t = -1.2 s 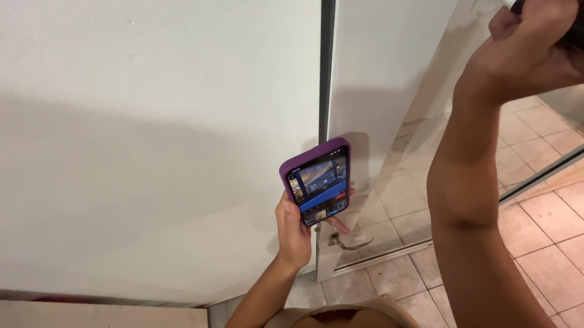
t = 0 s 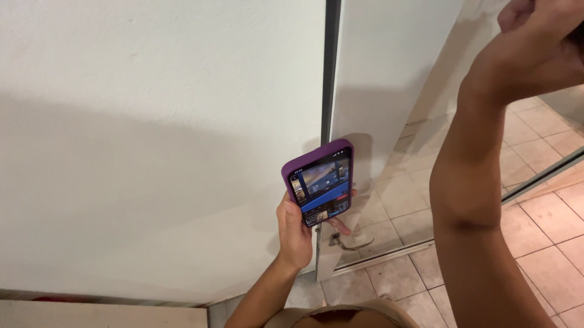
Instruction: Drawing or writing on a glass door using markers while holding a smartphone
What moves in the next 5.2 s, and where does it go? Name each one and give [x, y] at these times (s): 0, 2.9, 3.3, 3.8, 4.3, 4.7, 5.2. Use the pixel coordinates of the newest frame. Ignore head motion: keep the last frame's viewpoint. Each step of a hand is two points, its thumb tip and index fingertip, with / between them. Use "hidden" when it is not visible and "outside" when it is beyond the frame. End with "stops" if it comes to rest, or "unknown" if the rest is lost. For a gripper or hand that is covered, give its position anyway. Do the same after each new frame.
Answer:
smartphone in purple case: [319, 182] [307, 194] [327, 196] [329, 199] [331, 198] [329, 201] [325, 201]
black marker with white tip: hidden hidden [454, 254] [421, 237] [423, 238] [410, 224] [390, 197]
left hand: [292, 205]/[322, 173] [283, 217]/[318, 181] [294, 222]/[327, 177] [296, 228]/[327, 181] [296, 227]/[328, 179] [297, 230]/[327, 179] [295, 225]/[328, 181]
right hand: [554, 1]/[536, 45] outside/[571, 260] [438, 232]/[440, 234] [403, 222]/[405, 220] [401, 224]/[408, 229] [388, 212]/[389, 213] [375, 187]/[378, 182]

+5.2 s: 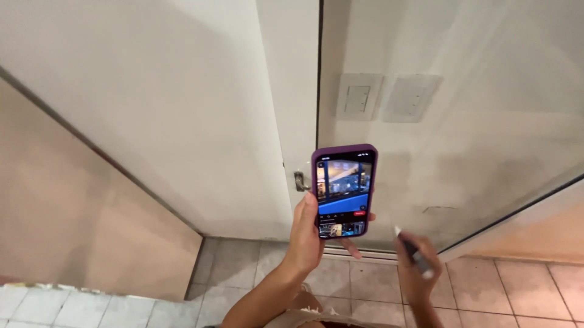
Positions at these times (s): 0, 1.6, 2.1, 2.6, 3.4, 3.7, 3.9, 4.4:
smartphone in purple case: [344, 191] [337, 188] [342, 180] [342, 183] [342, 183] [342, 189] [336, 188] [332, 183]
black marker with white tip: [414, 254] hidden hidden [485, 263] [456, 266] [441, 260] [429, 262] [522, 233]
left hand: [312, 194]/[352, 184] [309, 190]/[346, 184] [297, 179]/[342, 164] [302, 187]/[350, 173] [301, 186]/[350, 174] [304, 189]/[350, 182] [307, 183]/[350, 178] [306, 184]/[342, 170]
right hand: [400, 239]/[404, 234] outside/[560, 226] unknown

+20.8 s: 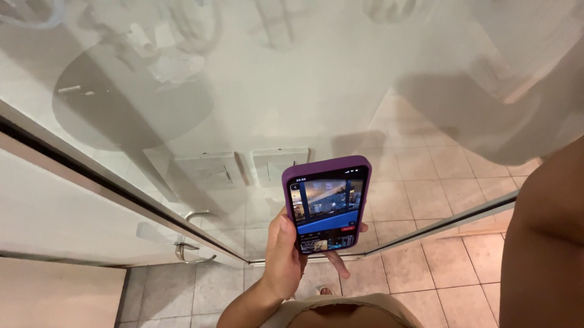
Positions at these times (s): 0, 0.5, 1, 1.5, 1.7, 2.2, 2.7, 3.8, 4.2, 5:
smartphone in purple case: [327, 206] [326, 201] [324, 211] [321, 210] [322, 210] [323, 211] [323, 215] [300, 205] [311, 208] [311, 217]
black marker with white tip: hidden hidden hidden [453, 272] [452, 278] [444, 286] [431, 285] outside outside outside
left hand: [290, 221]/[336, 190] [287, 221]/[334, 188] [276, 225]/[328, 192] [268, 231]/[325, 191] [270, 229]/[324, 190] [271, 230]/[325, 192] [275, 233]/[328, 194] [273, 218]/[312, 184] [283, 218]/[323, 186] [281, 232]/[323, 200]

